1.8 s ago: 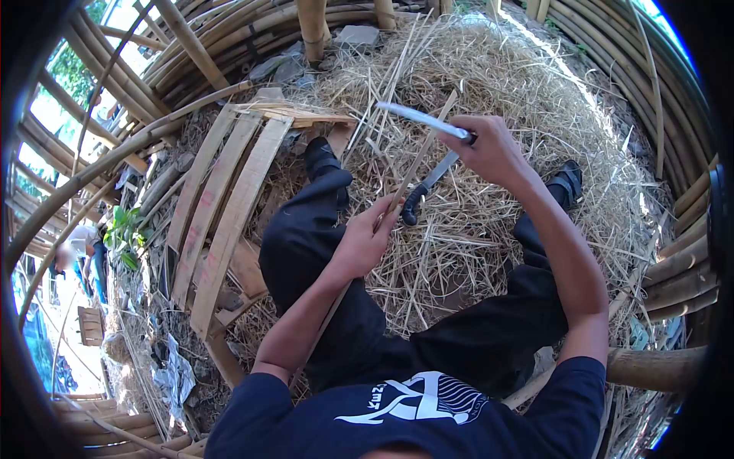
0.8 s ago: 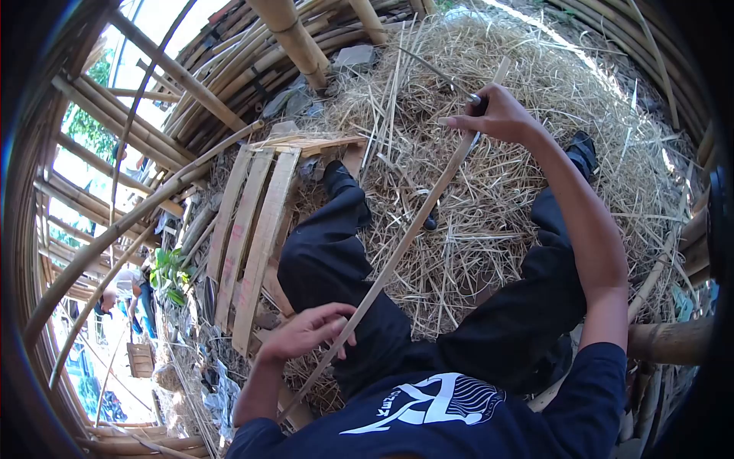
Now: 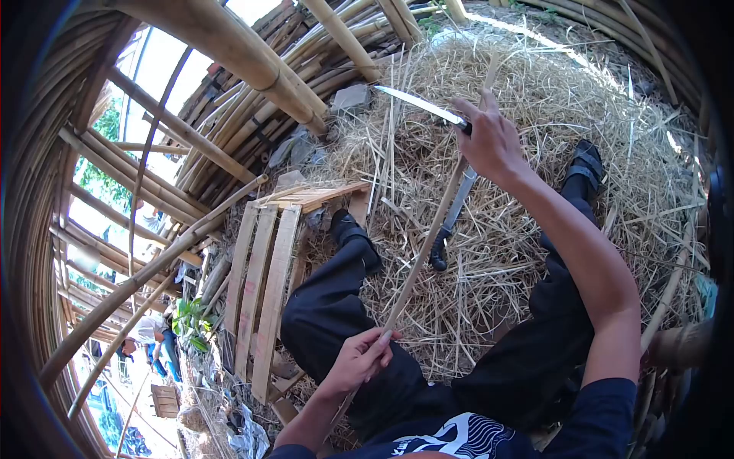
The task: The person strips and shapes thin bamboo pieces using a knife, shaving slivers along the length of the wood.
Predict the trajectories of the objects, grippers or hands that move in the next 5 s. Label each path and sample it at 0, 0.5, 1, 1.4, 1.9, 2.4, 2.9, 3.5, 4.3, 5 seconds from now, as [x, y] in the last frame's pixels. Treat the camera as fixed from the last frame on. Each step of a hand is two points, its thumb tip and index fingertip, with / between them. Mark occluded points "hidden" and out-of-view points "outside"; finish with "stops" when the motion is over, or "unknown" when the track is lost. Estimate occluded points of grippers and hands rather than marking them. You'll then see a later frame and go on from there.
long thin bamboo strip: [424, 252] [423, 229] [426, 233] [425, 239] [375, 261] [395, 268] [397, 269] [396, 269] [397, 274] [388, 264]
small knife with shiny blade and black handle: [438, 112] [438, 94] [429, 104] [434, 112] [406, 226] [416, 245] [409, 253] [410, 253] [413, 257] [430, 231]
left hand: [386, 336]/[399, 338] [405, 299]/[418, 298] [429, 298]/[428, 292] [413, 294]/[423, 292] [379, 281]/[390, 274] [398, 268]/[406, 263] [399, 270]/[406, 268] [399, 267]/[406, 273] [398, 273]/[408, 273] [389, 277]/[399, 275]
right hand: [459, 128]/[459, 102] [433, 122]/[434, 110] [425, 134]/[421, 126] [433, 126]/[437, 117] [423, 234]/[439, 232] [425, 256]/[440, 257] [425, 261]/[437, 261] [430, 258]/[441, 253] [430, 262]/[440, 263] [449, 224]/[454, 224]

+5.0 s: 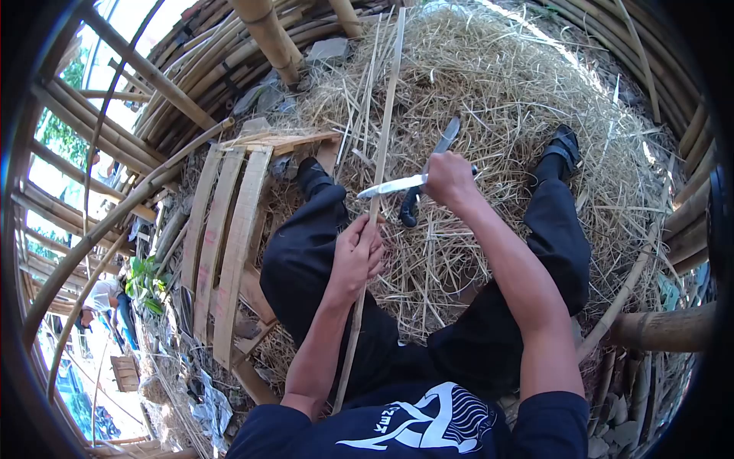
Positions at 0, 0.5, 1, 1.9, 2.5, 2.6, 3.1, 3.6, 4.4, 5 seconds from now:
long thin bamboo strip: [374, 209] [385, 231] [361, 215] [376, 196] [373, 204] [370, 211] [364, 232] [359, 221] [376, 210] [390, 184]
small knife with shiny blade and black handle: [413, 181] [449, 153] [445, 93] [384, 194] [395, 181] [397, 179] [428, 144] [385, 223] [381, 182] [424, 136]
left hand: [374, 223]/[384, 222] [367, 289]/[380, 290] [353, 285]/[364, 283] [378, 205]/[375, 210] [375, 212]/[373, 218] [372, 220]/[370, 226] [353, 280]/[356, 284] [359, 238]/[354, 242] [369, 261]/[374, 268] [386, 223]/[395, 228]
right hand: [433, 176]/[437, 178] [461, 153]/[465, 152] [463, 112]/[472, 122] [413, 201]/[420, 203] [418, 181]/[421, 182] [416, 177]/[419, 179] [445, 158]/[449, 156] [408, 226]/[415, 225] [409, 192]/[416, 189] [391, 158]/[399, 175]

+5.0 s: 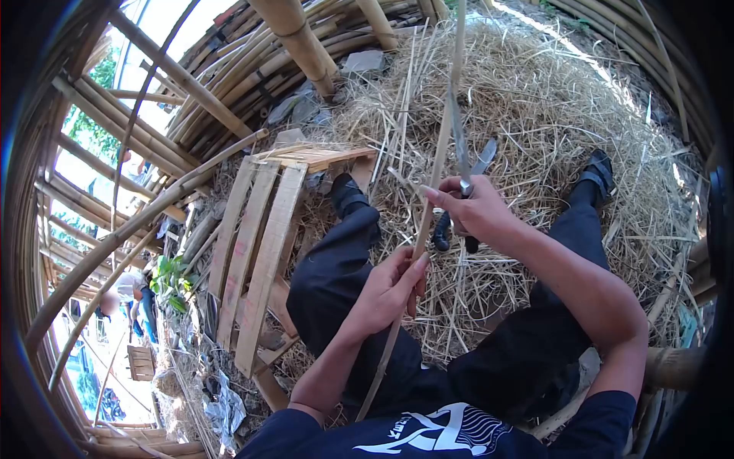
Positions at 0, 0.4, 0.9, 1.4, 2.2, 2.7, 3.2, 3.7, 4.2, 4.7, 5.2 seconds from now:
long thin bamboo strip: [427, 218] [407, 218] [422, 216] [420, 218] [415, 237] [419, 254] [408, 259] [392, 251] [408, 258] [405, 282] [384, 275]
small knife with shiny blade and black handle: [463, 170] [435, 199] [437, 227] [434, 228] [435, 222] [459, 195] [465, 187] [417, 221] [452, 196] [452, 209] [439, 209]
left hand: [420, 259]/[429, 262] [410, 234]/[417, 237] [423, 233]/[427, 239] [421, 235]/[427, 245] [416, 243]/[414, 247] [417, 274]/[416, 281] [395, 309]/[399, 319] [388, 281]/[397, 265] [407, 290]/[415, 276] [393, 345]/[402, 330] [375, 323]/[383, 304]
right hand: [428, 192]/[436, 209] [449, 207]/[461, 211] [455, 228]/[459, 226] [455, 231]/[462, 232] [451, 217]/[455, 217] [473, 193]/[476, 194] [481, 200]/[487, 197] [444, 236]/[451, 233] [472, 194]/[472, 195] [470, 203]/[471, 204] [441, 240]/[459, 244]

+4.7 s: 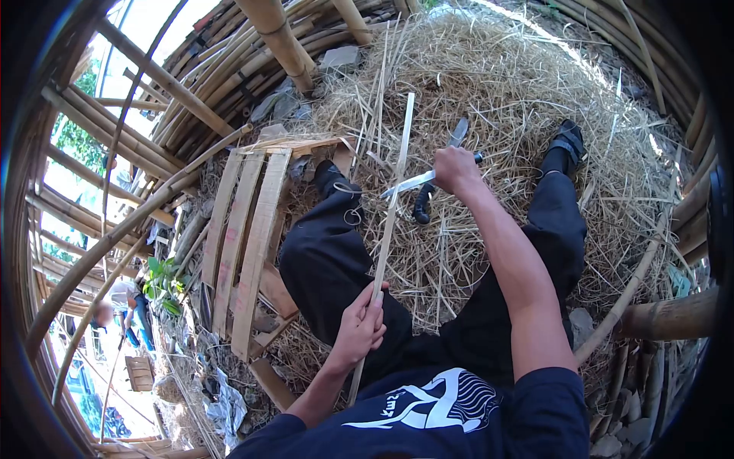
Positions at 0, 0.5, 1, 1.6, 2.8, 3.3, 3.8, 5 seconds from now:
long thin bamboo strip: [387, 239] [367, 233] [360, 230] [344, 257] [274, 160] [277, 162] [268, 183] [280, 147]
small knife with shiny blade and black handle: [427, 177] [414, 177] [381, 191] [408, 182] [459, 238] hidden hidden [450, 240]
machete with curved black handle: [447, 149] [447, 149] [447, 149] [447, 149] [447, 149] [447, 149] [418, 157] [405, 160]
left hand: [381, 299]/[389, 286] [362, 279]/[368, 262] [356, 266]/[365, 251] [349, 268]/[349, 257] [325, 164]/[321, 164] [330, 162]/[332, 163] [334, 173]/[335, 174] [337, 159]/[340, 161]
right hand: [442, 170]/[444, 171] [418, 205]/[436, 208] [397, 201]/[408, 196] [415, 209]/[415, 209] [467, 244]/[467, 236] [425, 224]/[427, 222] [411, 214]/[417, 203] [437, 202]/[443, 203]

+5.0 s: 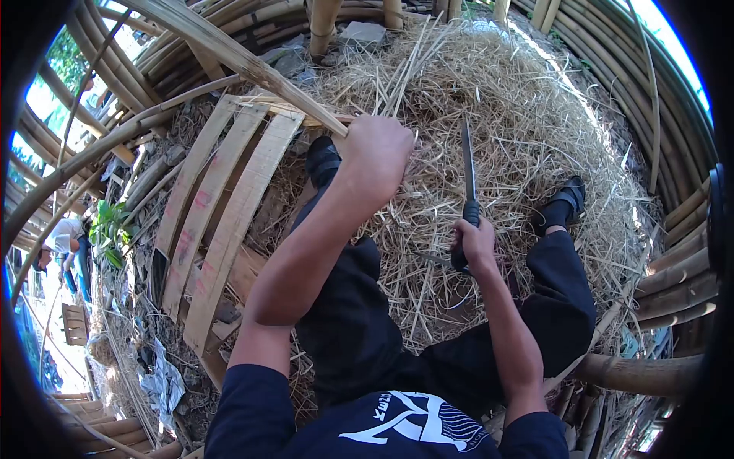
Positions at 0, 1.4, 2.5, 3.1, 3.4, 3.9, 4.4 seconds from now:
long thin bamboo strip: [315, 112] [347, 43] [377, 106] [392, 122] [378, 109] [406, 111] [410, 115]
machete with curved black handle: [470, 184] [407, 212] [420, 228] [414, 214] [415, 204] [420, 217] [424, 227]
right hand: [456, 224]/[462, 227] [415, 254]/[422, 246] [415, 257]/[418, 268] [414, 252]/[420, 261] [417, 249]/[424, 257] [419, 249]/[425, 258] [422, 254]/[427, 265]

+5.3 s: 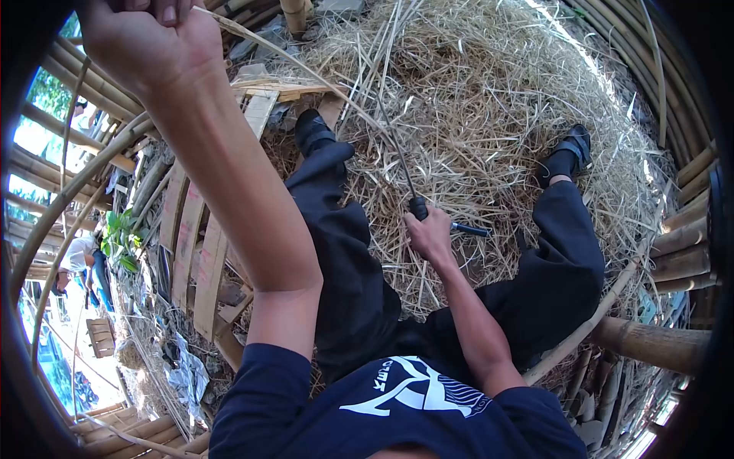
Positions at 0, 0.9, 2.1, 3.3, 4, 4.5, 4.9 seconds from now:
long thin bamboo strip: [298, 64] [289, 71] [308, 71] [306, 65] [303, 78] [310, 75] [285, 94]
machete with curved black handle: [405, 170] [426, 132] [394, 167] [405, 168] [385, 157] [408, 184] [391, 172]
right hand: [410, 214]/[416, 225] [422, 194]/[428, 201] [398, 212]/[405, 219] [409, 210]/[416, 218] [395, 219]/[405, 222] [405, 222]/[411, 231] [399, 227]/[408, 234]

